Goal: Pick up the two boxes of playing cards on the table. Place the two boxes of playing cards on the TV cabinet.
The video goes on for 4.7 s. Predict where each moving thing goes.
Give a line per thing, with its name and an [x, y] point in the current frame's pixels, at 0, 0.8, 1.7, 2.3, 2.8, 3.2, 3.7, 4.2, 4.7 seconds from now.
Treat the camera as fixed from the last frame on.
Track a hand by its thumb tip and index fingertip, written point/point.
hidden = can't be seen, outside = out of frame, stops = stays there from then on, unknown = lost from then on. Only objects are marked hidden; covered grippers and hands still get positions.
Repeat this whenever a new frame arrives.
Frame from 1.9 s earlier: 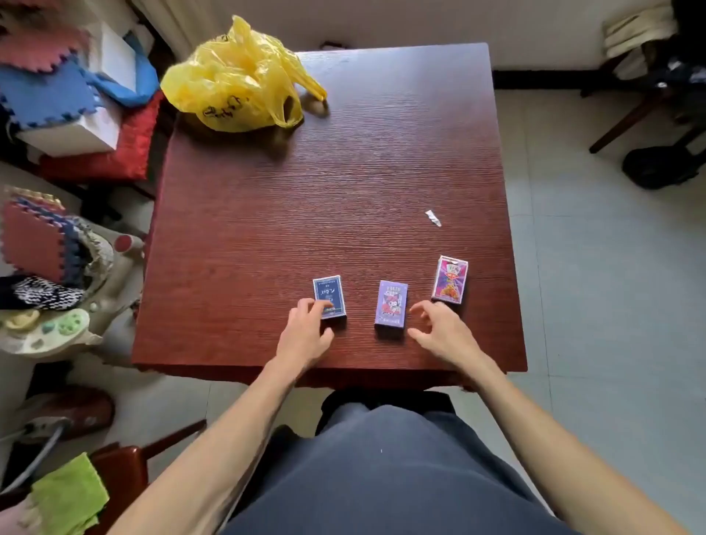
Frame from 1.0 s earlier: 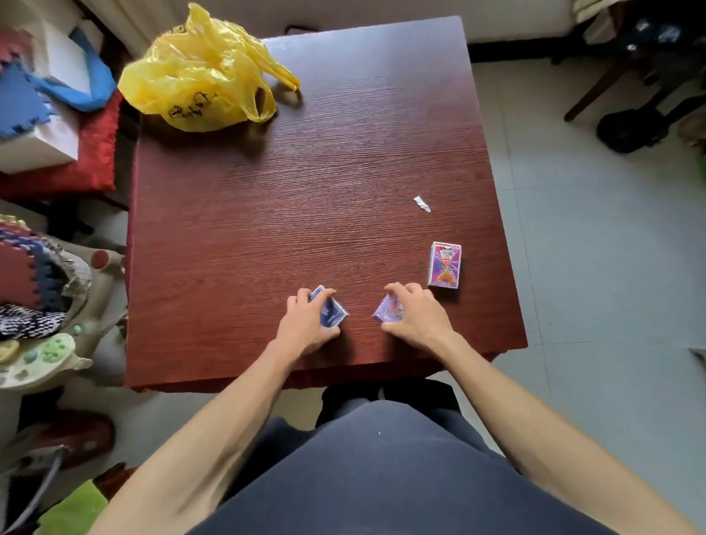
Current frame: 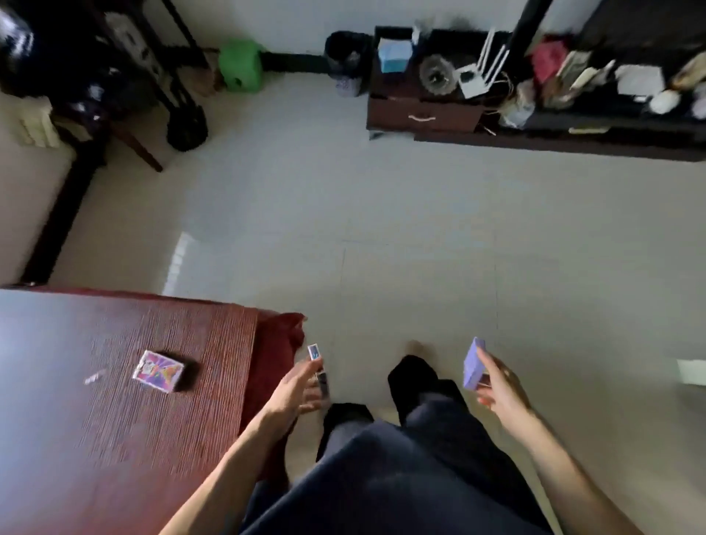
dark blue playing card box: [319, 371] [409, 240] [455, 62] [421, 9] outside [419, 15] [393, 72] [391, 80] [392, 79]
light purple playing card box: [475, 364] [524, 237] [534, 94] [506, 24] outside [459, 12] [412, 76] [404, 84] [405, 85]
left hand: [324, 365]/[326, 372] [412, 229]/[406, 256] [455, 53]/[450, 78] [417, 0]/[419, 20] outside [427, 21]/[412, 14] [394, 82]/[390, 67] [390, 89]/[391, 74] [401, 83]/[395, 69]
right hand: [476, 348]/[473, 376] [532, 218]/[524, 236] [546, 77]/[529, 97] outside/[502, 32] outside/[484, 7] [454, 6]/[456, 9] [415, 79]/[412, 68] [407, 86]/[404, 74] [405, 81]/[405, 71]

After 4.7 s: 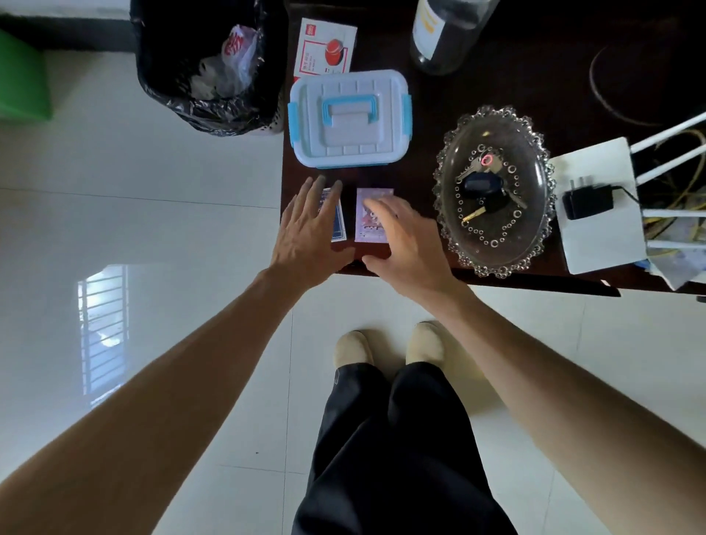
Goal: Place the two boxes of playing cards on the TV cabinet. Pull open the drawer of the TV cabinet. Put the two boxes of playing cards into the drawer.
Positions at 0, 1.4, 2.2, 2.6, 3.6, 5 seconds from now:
dark blue playing card box: [333, 216] [333, 216] [333, 216] [333, 216] [334, 215] [415, 341]
light purple playing card box: [373, 215] [373, 215] [373, 215] [373, 215] [370, 215] [518, 330]
dark wooden drawer: [455, 278] [444, 274] [427, 340] [424, 363] stops
left hand: [357, 249]/[337, 186] [371, 267]/[372, 271] [365, 341]/[371, 350] [360, 367]/[363, 375] [329, 252]/[335, 187] [437, 350]/[405, 330]
right hand: [368, 259]/[369, 203] [518, 281]/[511, 280] [508, 355]/[501, 355] [504, 381]/[497, 381] [384, 240]/[361, 185] [494, 334]/[510, 334]

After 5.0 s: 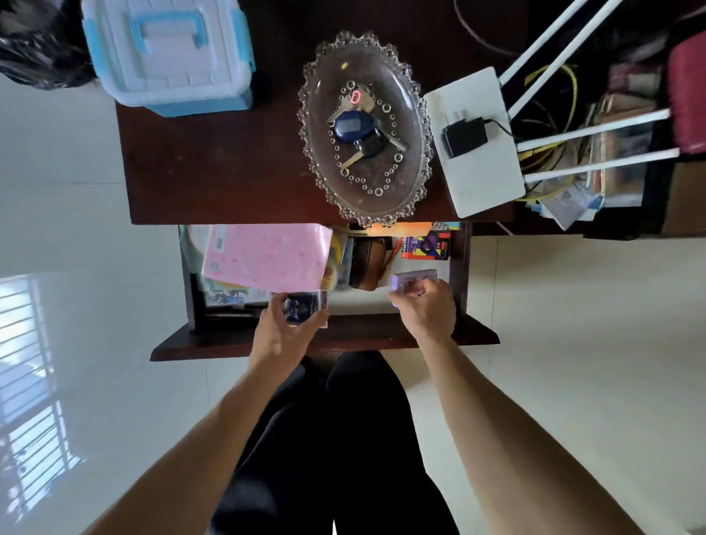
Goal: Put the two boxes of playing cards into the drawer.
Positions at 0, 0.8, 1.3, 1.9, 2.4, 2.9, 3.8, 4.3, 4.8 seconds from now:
dark blue playing card box: [303, 308] [316, 310] [315, 307] [337, 310] [333, 316] [372, 294] [432, 299] stops
light purple playing card box: [414, 283] [429, 270] stops
left hand: [326, 313]/[296, 298] [337, 313]/[316, 293] [340, 312]/[310, 289] [357, 340]/[328, 264] [349, 358]/[326, 282] [313, 335]/[301, 308] [318, 334]/[307, 317] [314, 330]/[314, 335] [290, 356]/[295, 358]
right hand: [389, 291]/[408, 290] [409, 272]/[429, 266] [407, 281]/[422, 272] [328, 302]/[340, 283] [330, 325]/[334, 292] [376, 315]/[365, 276] [411, 312]/[414, 304] [407, 310]/[430, 271] [421, 329]/[415, 324]

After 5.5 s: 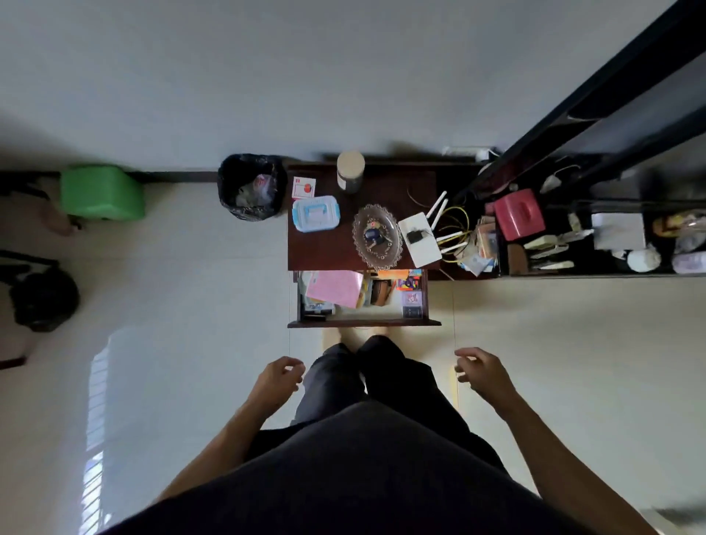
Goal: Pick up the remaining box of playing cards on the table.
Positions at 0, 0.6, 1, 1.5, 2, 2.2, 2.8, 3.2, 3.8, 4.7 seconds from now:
left hand: [300, 369]/[303, 371] [290, 464]/[293, 458] outside outside outside outside outside outside outside outside
right hand: [463, 365]/[453, 361] [430, 318]/[428, 322] [330, 407]/[335, 408] outside outside outside outside outside outside outside

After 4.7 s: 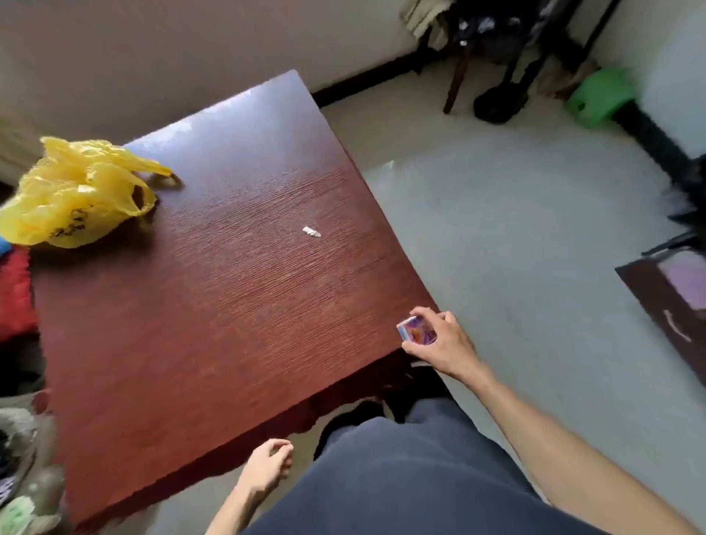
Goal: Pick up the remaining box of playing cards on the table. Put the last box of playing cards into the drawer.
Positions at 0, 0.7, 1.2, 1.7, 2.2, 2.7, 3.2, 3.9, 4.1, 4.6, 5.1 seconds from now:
colorful pink playing card box: [417, 330] outside outside outside outside outside outside outside outside outside outside
left hand: [287, 453]/[292, 453] [462, 441]/[458, 439] [591, 465]/[580, 463] [672, 403]/[656, 403] outside outside outside outside outside [705, 311]/[705, 316] [702, 311]/[704, 316]
right hand: [405, 349]/[410, 318] outside outside outside outside outside outside outside outside outside outside

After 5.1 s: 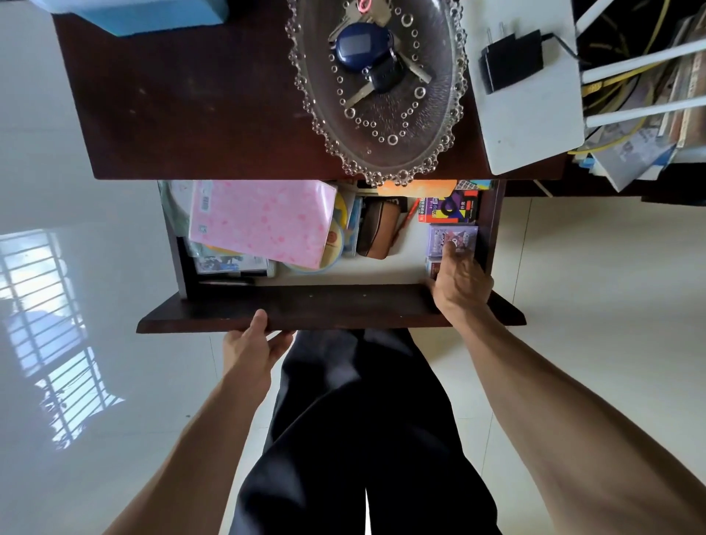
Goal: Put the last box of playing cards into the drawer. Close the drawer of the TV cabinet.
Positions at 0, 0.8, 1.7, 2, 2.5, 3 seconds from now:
colorful pink playing card box: [441, 271] [456, 289] [456, 289] [456, 289] [456, 289] hidden
dark wooden drawer: [332, 309] [332, 309] [341, 308] [337, 294] [336, 247] [336, 196]
left hand: [263, 312]/[273, 319] [268, 323]/[276, 328] [259, 329]/[265, 325] [259, 315]/[265, 310] [250, 262]/[262, 260] [237, 207]/[251, 203]
right hand: [432, 278]/[452, 242] [446, 331]/[441, 333] [445, 322]/[440, 316] [449, 304]/[441, 299] [453, 256]/[448, 250] [461, 208]/[457, 199]

